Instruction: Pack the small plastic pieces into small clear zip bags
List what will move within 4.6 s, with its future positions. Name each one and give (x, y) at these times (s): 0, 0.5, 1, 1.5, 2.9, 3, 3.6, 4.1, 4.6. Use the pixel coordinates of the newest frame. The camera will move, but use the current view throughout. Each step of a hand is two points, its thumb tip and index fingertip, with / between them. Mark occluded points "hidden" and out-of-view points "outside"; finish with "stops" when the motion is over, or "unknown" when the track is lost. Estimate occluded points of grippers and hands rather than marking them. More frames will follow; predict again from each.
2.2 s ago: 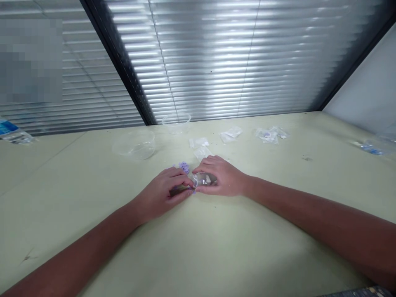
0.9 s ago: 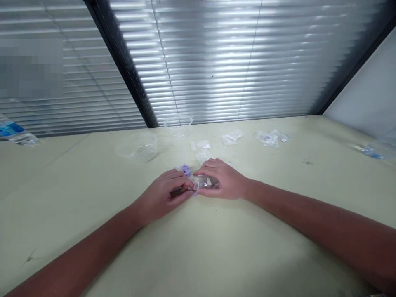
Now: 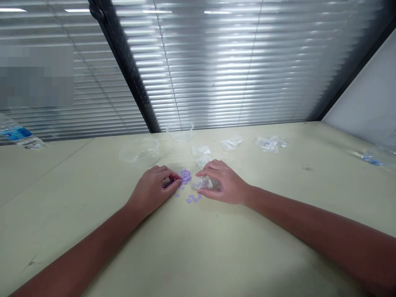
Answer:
small clear zip bag: (203, 183) (207, 179) (210, 173) (215, 181) stops
clear zip bag with white pieces: (232, 144) (232, 144) (232, 144) (232, 144) (229, 148) (229, 149) (231, 152) (228, 149) (233, 144)
left hand: (181, 181)/(179, 182) (182, 177)/(181, 180) (184, 181)/(184, 181) (181, 179)/(180, 182) (181, 181)/(181, 185) (181, 181)/(181, 185) (180, 181)/(181, 185) (179, 179)/(180, 181) (191, 162)/(189, 163)
right hand: (199, 193)/(197, 178) (201, 189)/(197, 172) (205, 178)/(204, 164) (228, 164)/(219, 157) (231, 162)/(222, 155) (231, 164)/(222, 156) (227, 163)/(224, 150) (221, 156)/(223, 138) (225, 149)/(227, 135)

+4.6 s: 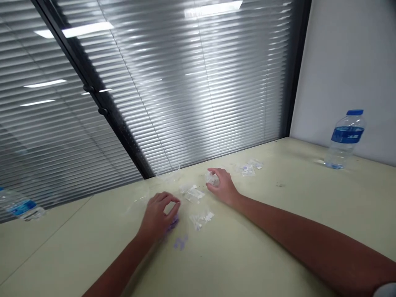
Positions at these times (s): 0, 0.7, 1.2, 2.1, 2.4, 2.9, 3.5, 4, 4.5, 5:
small clear zip bag: (201, 219) (201, 219) (201, 219) (201, 219) (201, 219) (201, 219) (200, 220) (204, 199) (202, 198) (199, 203)
left hand: (179, 204)/(178, 204) (202, 193)/(204, 194) (201, 195)/(202, 200) (200, 200)/(203, 200) (180, 226)/(189, 220) (183, 236)/(189, 230) (186, 242)/(193, 228) (191, 244)/(198, 225) (177, 235)/(175, 230) (169, 230)/(169, 232)
right hand: (209, 184)/(208, 171) (208, 184)/(207, 172) (208, 186)/(205, 175) (208, 182)/(208, 171) (209, 183)/(208, 173) (220, 182)/(213, 169) (202, 237)/(192, 217) (199, 208)/(198, 199) (197, 203)/(198, 196) (197, 210)/(197, 201)

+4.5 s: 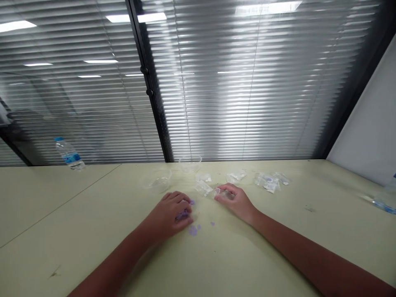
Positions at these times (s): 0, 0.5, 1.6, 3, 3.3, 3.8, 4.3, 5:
small clear zip bag: (222, 194) (217, 198) (209, 211) (209, 213) (209, 210) (214, 196) (212, 198) (208, 210)
left hand: (192, 220)/(191, 215) (185, 213)/(183, 214) (198, 210)/(201, 209) (196, 211)/(197, 211) (195, 212)/(194, 216) (196, 224)/(195, 228) (193, 228)/(192, 225) (195, 225)/(196, 231)
right hand: (216, 197)/(216, 191) (214, 203)/(214, 195) (203, 224)/(203, 207) (204, 224)/(203, 208) (205, 219)/(205, 204) (212, 198)/(212, 200) (210, 201)/(210, 202) (205, 218)/(207, 210)

